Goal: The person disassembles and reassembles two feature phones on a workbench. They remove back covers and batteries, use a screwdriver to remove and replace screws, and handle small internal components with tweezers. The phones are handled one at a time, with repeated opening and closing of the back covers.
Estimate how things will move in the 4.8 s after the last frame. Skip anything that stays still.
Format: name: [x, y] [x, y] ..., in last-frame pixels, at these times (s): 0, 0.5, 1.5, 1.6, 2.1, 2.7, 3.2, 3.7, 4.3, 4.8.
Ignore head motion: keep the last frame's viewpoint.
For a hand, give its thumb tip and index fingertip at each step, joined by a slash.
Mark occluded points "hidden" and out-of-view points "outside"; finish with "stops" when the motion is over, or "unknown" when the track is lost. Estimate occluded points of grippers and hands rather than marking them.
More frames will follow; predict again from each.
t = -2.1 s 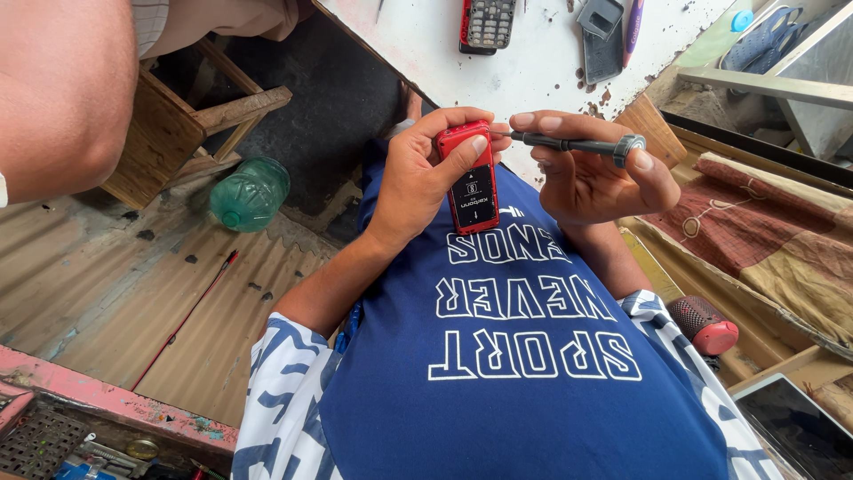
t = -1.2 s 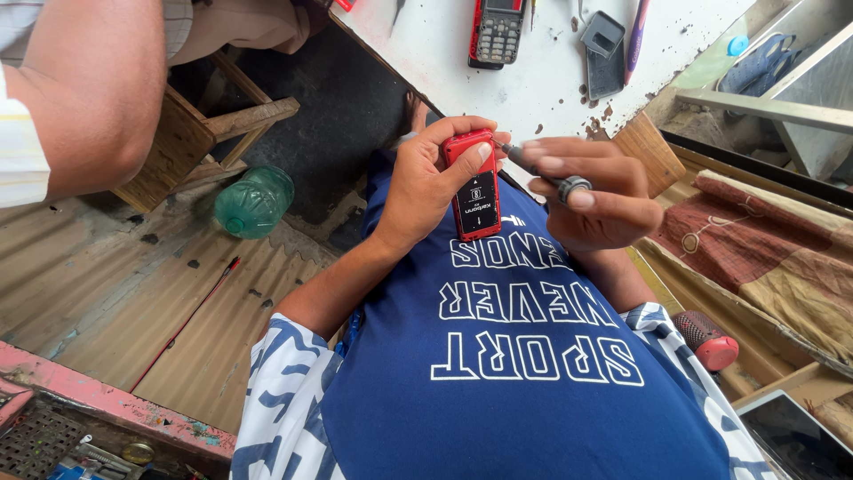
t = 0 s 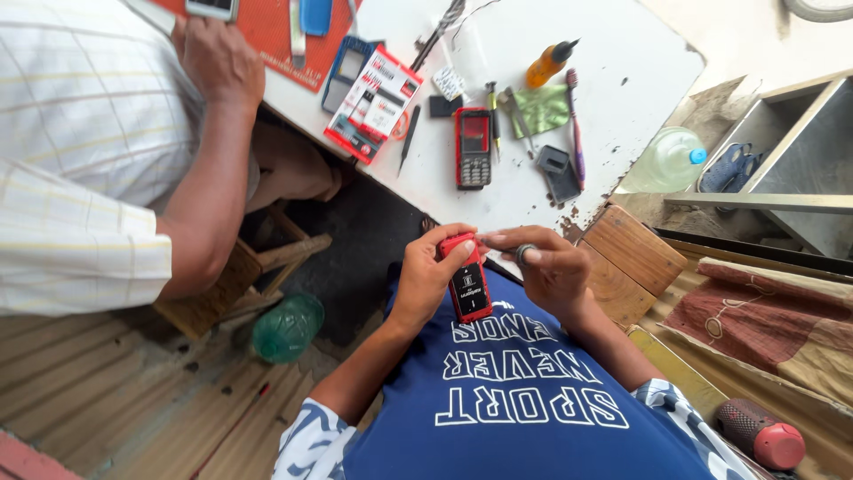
red feature phone: [465, 279] [472, 281] [470, 269] [472, 269] [472, 262] [473, 253] [451, 222] [424, 211] [403, 205] [411, 211]
precision screwdriver: [512, 251] [512, 255] [516, 242] [521, 242] [601, 172] [570, 144] [584, 150] [551, 188] [552, 187] [528, 187]
small black screen bezel: [552, 161] [552, 161] [552, 161] [552, 161] [552, 161] [558, 134] [548, 127] stops
dark phone LCD screen: [562, 183] [562, 183] [562, 183] [562, 183] [562, 183] [562, 183] [562, 183] [540, 173] [531, 186] [520, 179]
left hand: [470, 243]/[476, 229] [477, 247]/[483, 234] [475, 240]/[477, 225] [476, 240]/[480, 225] [476, 235]/[480, 219] [483, 272]/[481, 229] [443, 226]/[434, 207] [431, 223]/[420, 192] [389, 207]/[392, 183] [422, 217]/[379, 176]
right hand: [505, 255]/[537, 246] [499, 257]/[532, 249] [494, 249]/[531, 237] [494, 251]/[534, 238] [568, 191]/[605, 162] [558, 153]/[572, 132] [574, 152]/[584, 148] [538, 195]/[552, 173] [526, 202]/[549, 176] [531, 192]/[533, 181]

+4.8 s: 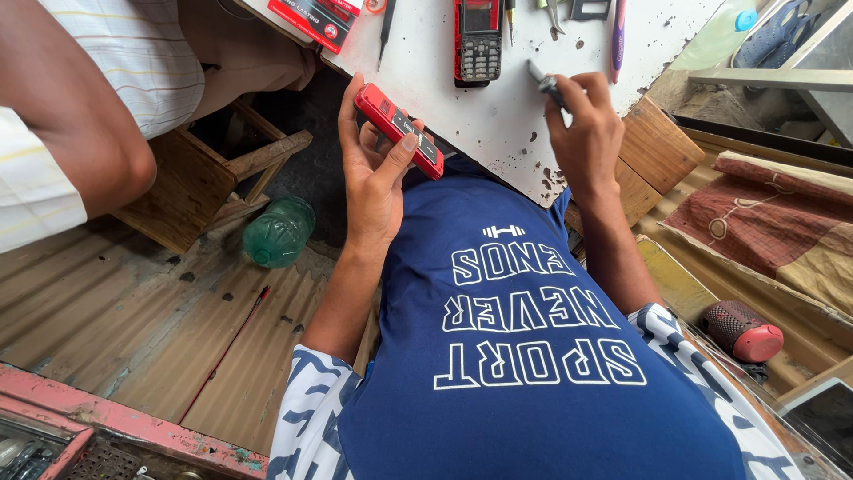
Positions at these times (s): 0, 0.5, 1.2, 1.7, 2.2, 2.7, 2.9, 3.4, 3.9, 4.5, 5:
red feature phone: [400, 131] [396, 135] [418, 137] [415, 38] [441, 11] [464, 23] [494, 53] [482, 81] [433, 124] [423, 129] [419, 122]
precision screwdriver: [550, 88] [548, 48] [517, 75] [512, 95] [534, 64] [585, 54] [591, 77] [586, 82] [583, 18] [553, 42] [553, 42]
black front housing with keypad: [480, 32] [480, 32] [510, 17] [491, 30] [491, 27] [531, 24] [550, 41] [556, 44] [521, 73] stops
red phone housing frame: [460, 35] [460, 35] [460, 35] [460, 35] [477, 26] [504, 26] [524, 65] stops
dark phone LCD screen: [540, 77] [546, 72] [555, 74] [561, 76] stops
left hand: [414, 139]/[356, 82] [408, 142]/[357, 85] [420, 139]/[395, 78] [447, 52]/outside [459, 28]/outside [488, 28]/outside [515, 68]/[488, 21] [507, 78]/[487, 55] [401, 97]/[445, 83] [395, 110]/[425, 83] [386, 112]/[386, 54]
right hand: [552, 95]/[557, 80] [525, 73]/[541, 43] [521, 56]/[515, 47] [503, 80]/[506, 70] [499, 67]/[502, 45] [541, 58]/[548, 26] [550, 81]/[561, 53] [564, 85]/[567, 69] [580, 23]/outside [464, 54]/[484, 20] [487, 57]/[503, 7]

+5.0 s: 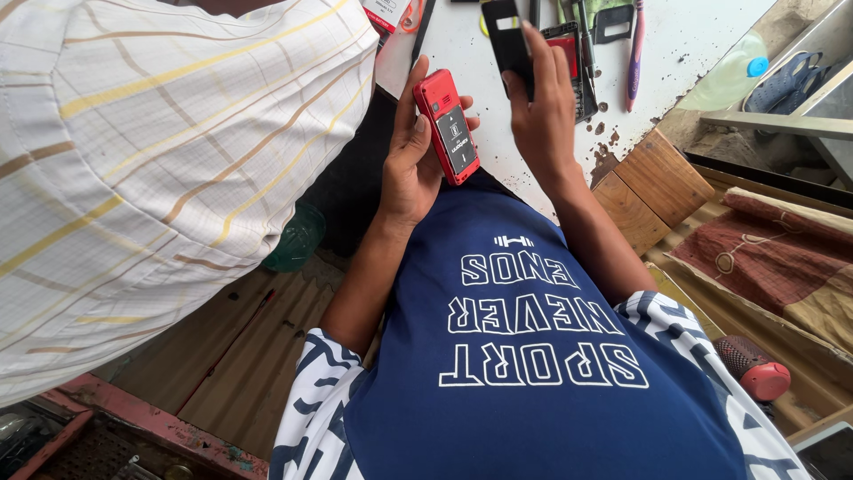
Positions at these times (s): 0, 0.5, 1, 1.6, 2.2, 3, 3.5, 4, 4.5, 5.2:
red feature phone: [448, 127] [442, 118] [430, 119] [466, 133] [468, 137] [473, 161] [481, 162] [463, 150] stops
black phone back cover: [509, 45] [591, 74] [625, 66] [475, 129] [473, 134] hidden hidden hidden hidden hidden
left hand: [419, 114]/[423, 64] [429, 110]/[420, 61] [425, 115]/[407, 69] [465, 138]/[440, 85] [471, 138]/[443, 92] [478, 161]/[477, 140] [484, 162]/[477, 141] [442, 119]/[444, 100] [457, 111]/[451, 92] [463, 104]/[461, 87]
right hand: [513, 75]/[532, 30] [593, 106]/[598, 58] [611, 89]/[621, 39] [493, 163]/[473, 123] [474, 189]/[474, 118] [481, 180]/[493, 143] [490, 162]/[497, 145] [487, 160]/[481, 138] [488, 174]/[476, 142] [488, 169]/[479, 138]

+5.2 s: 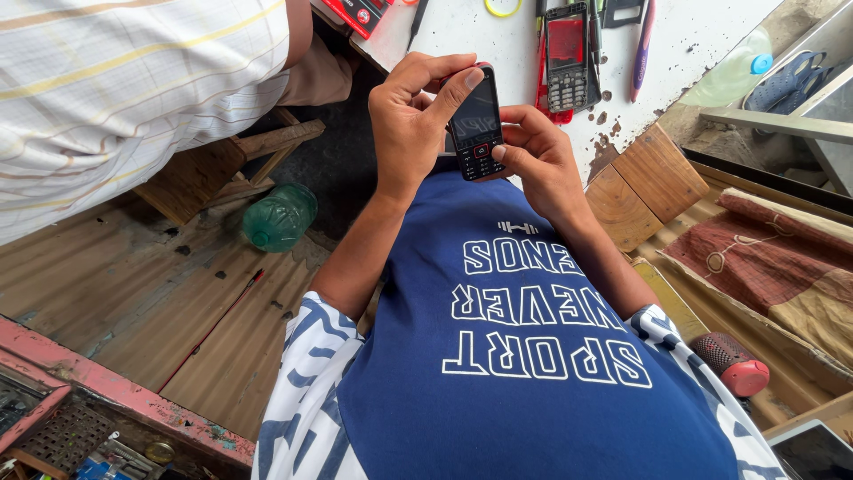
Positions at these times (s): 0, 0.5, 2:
red feature phone: [476, 123] [494, 113] [530, 105]
left hand: [476, 76]/[474, 59] [494, 92]/[472, 16] [508, 137]/[506, 42]
right hand: [495, 150]/[488, 117] [512, 146]/[513, 92] [540, 142]/[557, 70]

